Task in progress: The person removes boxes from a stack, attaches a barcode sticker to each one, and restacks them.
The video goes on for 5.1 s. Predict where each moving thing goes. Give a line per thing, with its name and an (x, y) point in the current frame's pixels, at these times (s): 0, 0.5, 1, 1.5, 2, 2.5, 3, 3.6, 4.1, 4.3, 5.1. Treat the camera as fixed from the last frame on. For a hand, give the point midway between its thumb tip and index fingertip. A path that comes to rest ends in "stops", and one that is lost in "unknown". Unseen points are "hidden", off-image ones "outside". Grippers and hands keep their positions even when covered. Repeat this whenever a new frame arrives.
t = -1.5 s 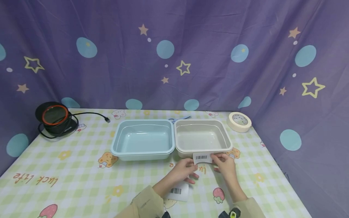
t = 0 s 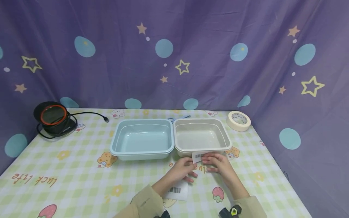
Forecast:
left hand: (192, 163) (191, 162) (187, 160) stops
right hand: (202, 156) (203, 157) (203, 156) (200, 156) (191, 156) (191, 154) (199, 155) (206, 155) (201, 156) (199, 154) (190, 153)

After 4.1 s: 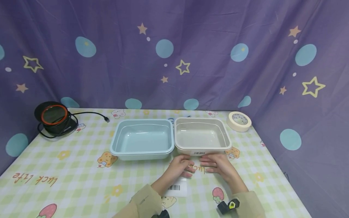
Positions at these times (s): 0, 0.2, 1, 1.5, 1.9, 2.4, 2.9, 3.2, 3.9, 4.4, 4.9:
right hand: (201, 156) (199, 155) (190, 154) (192, 153) (203, 152) (203, 152) (203, 154) (203, 155) (203, 156) (189, 163) (186, 171)

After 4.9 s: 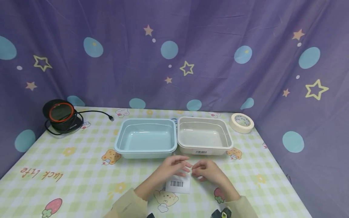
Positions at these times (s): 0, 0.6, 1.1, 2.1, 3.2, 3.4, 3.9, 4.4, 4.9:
white barcode sticker: (178, 184) (178, 184) (178, 184) (178, 185) (179, 179) (179, 178) (180, 177) (181, 177) (182, 179)
white sticker backing paper: (179, 179) (178, 178) (178, 178) (178, 177) (179, 171) stops
left hand: (184, 161) (168, 165) (165, 166) (161, 169) (165, 171) (165, 172) (166, 175) (167, 175) (169, 176)
right hand: (189, 170) (187, 172) (187, 172) (186, 170) (185, 163) (186, 162) (187, 161) (186, 161) (178, 167)

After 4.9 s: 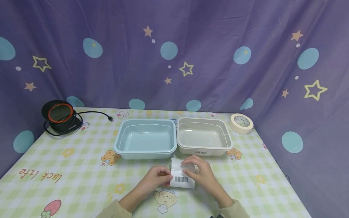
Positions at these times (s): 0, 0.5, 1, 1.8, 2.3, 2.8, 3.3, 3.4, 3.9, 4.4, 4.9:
right hand: (178, 168) (174, 172) (173, 174) (176, 169) (173, 175) stops

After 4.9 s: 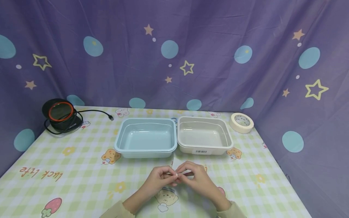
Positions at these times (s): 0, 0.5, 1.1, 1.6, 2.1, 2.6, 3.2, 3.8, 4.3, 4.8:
white barcode sticker: (179, 174) (180, 173) (184, 167) (189, 162) (194, 159) (202, 156) (205, 155) (204, 155) (203, 156) (201, 156)
white sticker backing paper: (174, 168) (176, 168) (179, 170) (180, 167) (183, 166) (185, 164) (181, 173) (182, 180) (179, 184) (176, 186)
left hand: (174, 177) (174, 177) (174, 178) (174, 178) (174, 178) (173, 178) (174, 183) (173, 193) (165, 182) (156, 167)
right hand: (172, 175) (176, 171) (184, 163) (192, 157) (199, 153) (208, 150) (212, 148) (210, 149) stops

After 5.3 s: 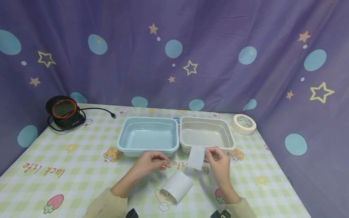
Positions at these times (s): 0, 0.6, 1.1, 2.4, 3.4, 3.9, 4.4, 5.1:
white barcode sticker: (196, 157) (187, 159) (188, 159) (185, 152) (169, 159) (157, 163) (153, 161) (148, 159)
left hand: (164, 163) (178, 157) (180, 157) (177, 157) (157, 167) (145, 171) (139, 169) (136, 168)
right hand: (201, 150) (189, 151) (185, 155) (187, 152) (175, 162) (163, 167) (159, 165) (154, 162)

